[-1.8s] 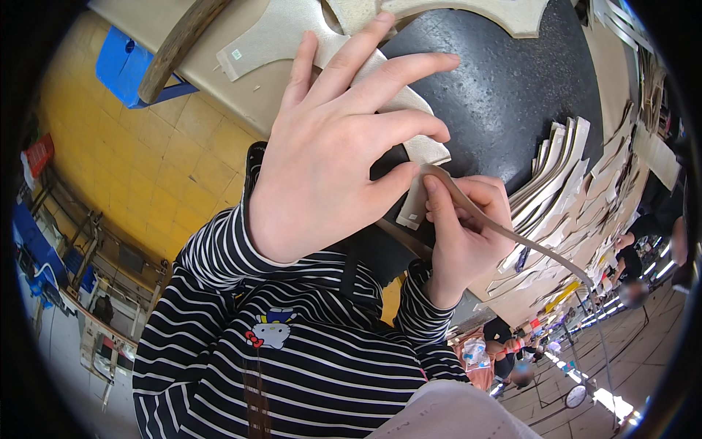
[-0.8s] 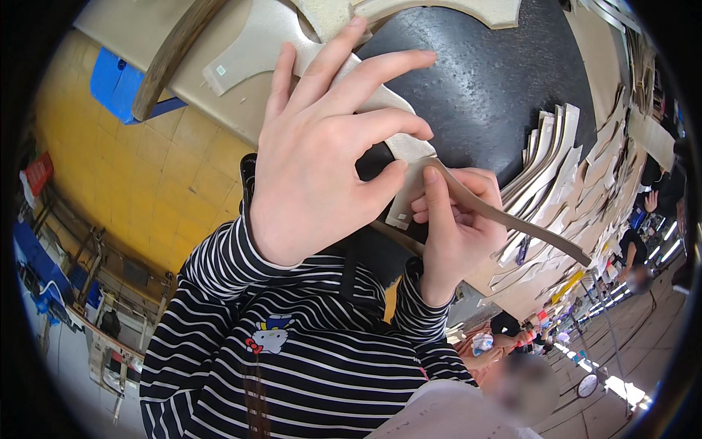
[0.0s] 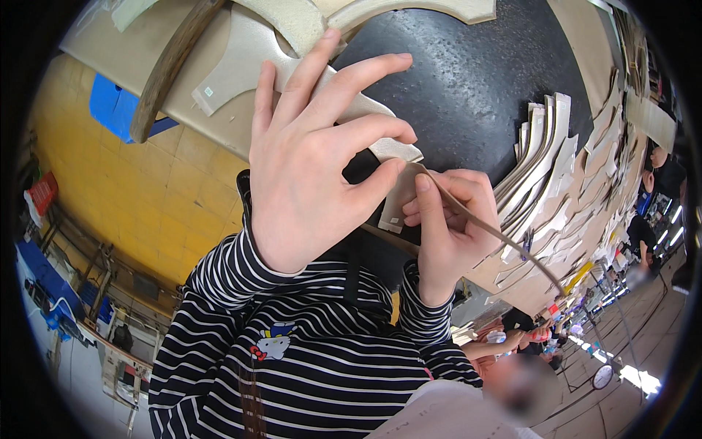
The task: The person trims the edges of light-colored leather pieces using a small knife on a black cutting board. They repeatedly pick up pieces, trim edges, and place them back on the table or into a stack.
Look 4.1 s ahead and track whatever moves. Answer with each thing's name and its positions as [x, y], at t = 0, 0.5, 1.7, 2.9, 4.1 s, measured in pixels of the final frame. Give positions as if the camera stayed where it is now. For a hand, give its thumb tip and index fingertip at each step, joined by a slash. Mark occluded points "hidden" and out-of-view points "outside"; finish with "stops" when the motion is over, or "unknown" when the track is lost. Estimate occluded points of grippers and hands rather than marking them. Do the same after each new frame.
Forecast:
wooden-handled hammer: [172, 60] [172, 60] [172, 60] [203, 40] [556, 306]
long branched cream leather piece: [285, 68] [285, 70] [316, 83] [282, 105] [282, 105]
Y-shaped cream leather piece: [411, 176] [412, 171] [423, 174] stops
long branched cream leather piece: [287, 15] [287, 15] [287, 15] [287, 15] outside
left hand: [380, 159]/[392, 146] [381, 159]/[392, 145] [380, 157]/[393, 147] [194, 216]/[205, 205] outside
right hand: [417, 180]/[427, 176] [424, 171]/[435, 162] [429, 153]/[469, 131] [323, 305]/[317, 263] [510, 287]/[558, 277]

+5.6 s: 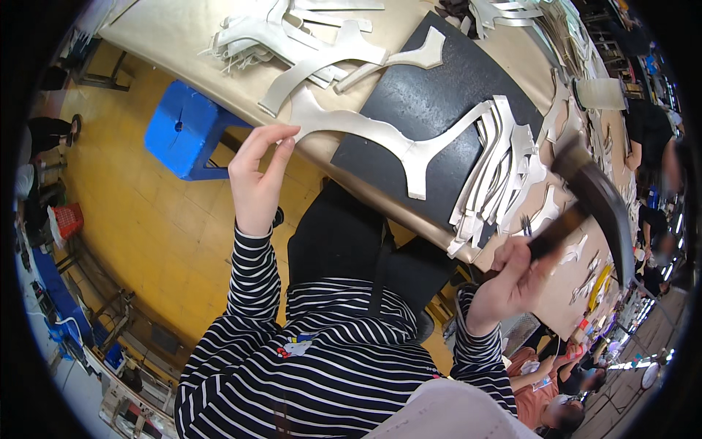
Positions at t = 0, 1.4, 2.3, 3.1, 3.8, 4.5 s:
wooden-handled hammer: [565, 223] [457, 104] [459, 89] stops
long branched cream leather piece: [340, 122] [363, 163] [376, 190] hidden hidden hidden
Y-shaped cream leather piece: [420, 155] [406, 172] [422, 207] hidden hidden hidden
long branched cream leather piece: [335, 52] [335, 52] [335, 52] [330, 54] [308, 124] [321, 54]
Y-shaped cream leather piece: [426, 55] [426, 55] [426, 55] [424, 55] [448, 13] [511, 135]
left hand: [289, 140]/[292, 132] [376, 166]/[374, 160] [401, 193]/[408, 169] [295, 104]/[282, 82] [233, 99]/[218, 77] [364, 119]/[390, 116]
right hand: [513, 239]/[534, 216] [469, 148]/[475, 122] [436, 216]/[418, 205] [435, 44]/[434, 36] [440, 21]/[458, 7] [484, 115]/[487, 91]

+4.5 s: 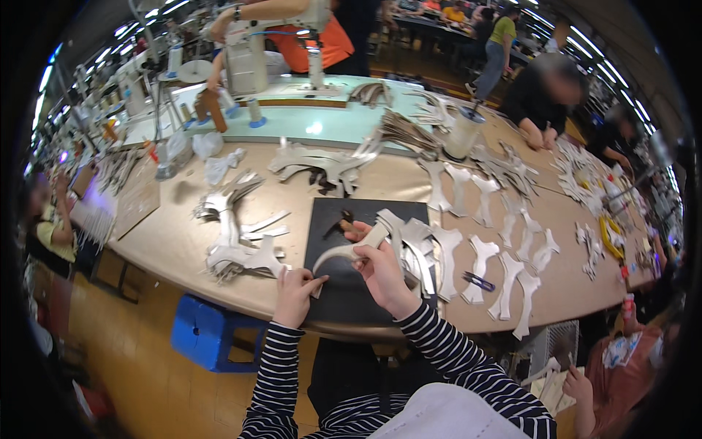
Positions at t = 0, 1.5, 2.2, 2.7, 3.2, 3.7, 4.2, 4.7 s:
long branched cream leather piece: [269, 258] [271, 262] [285, 272] stops
Y-shaped cream leather piece: [367, 244] [355, 310] [342, 303] stops
right hand: [358, 243]/[355, 228] [355, 303]/[352, 297] [340, 299]/[341, 291] [340, 300]/[341, 291] unknown

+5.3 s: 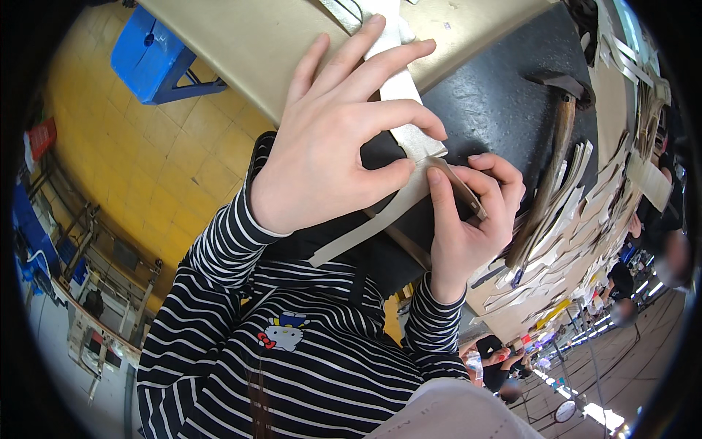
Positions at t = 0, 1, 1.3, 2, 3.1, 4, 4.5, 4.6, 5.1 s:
wooden-handled hammer: [560, 147] [560, 147] [560, 147] [560, 147] [560, 147] [574, 152] [607, 338] [527, 226] [464, 183]
long branched cream leather piece: [388, 44] [389, 34] [390, 33] [394, 32] [397, 32] [396, 38] [386, 98] [392, 109] [393, 107]
Y-shaped cream leather piece: [422, 173] [429, 171] [429, 170] [426, 171] [424, 172] [436, 157] [432, 154] [432, 155] [426, 158]
left hand: [396, 158]/[423, 138] [400, 154]/[418, 140] [404, 154]/[417, 139] [408, 152]/[417, 141] [405, 152]/[415, 142] [405, 146]/[416, 132] [393, 120]/[425, 94] [391, 117]/[425, 79] [387, 114]/[416, 58]
right hand: [428, 174]/[448, 170] [441, 171]/[458, 171] [437, 168]/[456, 169] [438, 165]/[455, 161] [441, 160]/[457, 159] [557, 177]/[570, 168] [574, 327]/[592, 298] [506, 256]/[534, 230] [450, 236]/[484, 201]

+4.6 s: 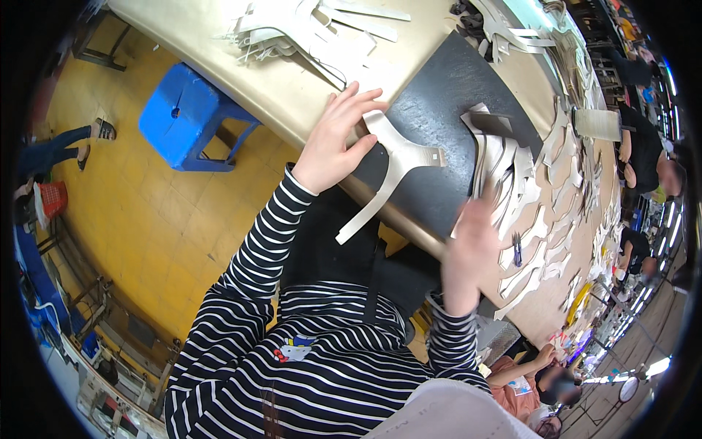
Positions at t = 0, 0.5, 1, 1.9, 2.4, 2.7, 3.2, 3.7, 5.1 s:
wooden-handled hammer: [483, 176] [431, 168] [479, 196] [460, 144] [408, 122] stops
long branched cream leather piece: [367, 114] [367, 112] [367, 116] [427, 113] outside outside hidden hidden hidden
Y-shaped cream leather piece: [404, 156] [400, 158] [403, 156] [473, 174] [476, 3] [500, 31] hidden hidden hidden
stack of cream leather pieces: [501, 176] [501, 176] [501, 176] [501, 176] [501, 176] [501, 176] [501, 176] [501, 176] [489, 165]
left hand: [372, 138]/[385, 109] [369, 136]/[377, 98] [366, 133]/[376, 99] [346, 93]/[344, 80] outside [433, 28]/[433, 29] [393, 89]/[396, 83] [444, 172]/[445, 161] [459, 189]/[445, 165]
right hand: [476, 200]/[489, 177] [433, 206]/[446, 171] [446, 233]/[463, 204] [455, 194]/[468, 175] [540, 433]/outside outside outside outside [467, 196]/[500, 187]

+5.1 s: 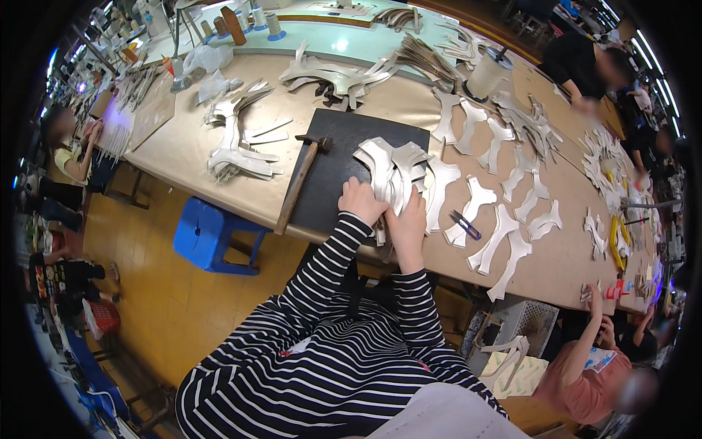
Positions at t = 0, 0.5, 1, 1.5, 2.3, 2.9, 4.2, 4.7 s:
stack of cream leather pieces: [386, 176] [386, 175] [368, 170] [405, 211] [356, 238] [362, 253] [399, 300] [421, 305]
left hand: [384, 207]/[366, 196] [369, 202]/[357, 196] [367, 216]/[361, 195] [377, 204]/[400, 211] [372, 272]/[382, 245] [388, 273]/[395, 252] [389, 303]/[412, 278] [400, 301]/[414, 285]
right hand: [389, 207]/[415, 186] [391, 211]/[415, 189] [378, 217]/[402, 185] [404, 219]/[416, 201] [354, 256]/[370, 211] [358, 269]/[369, 226] [388, 294]/[397, 265] [409, 284]/[415, 271]

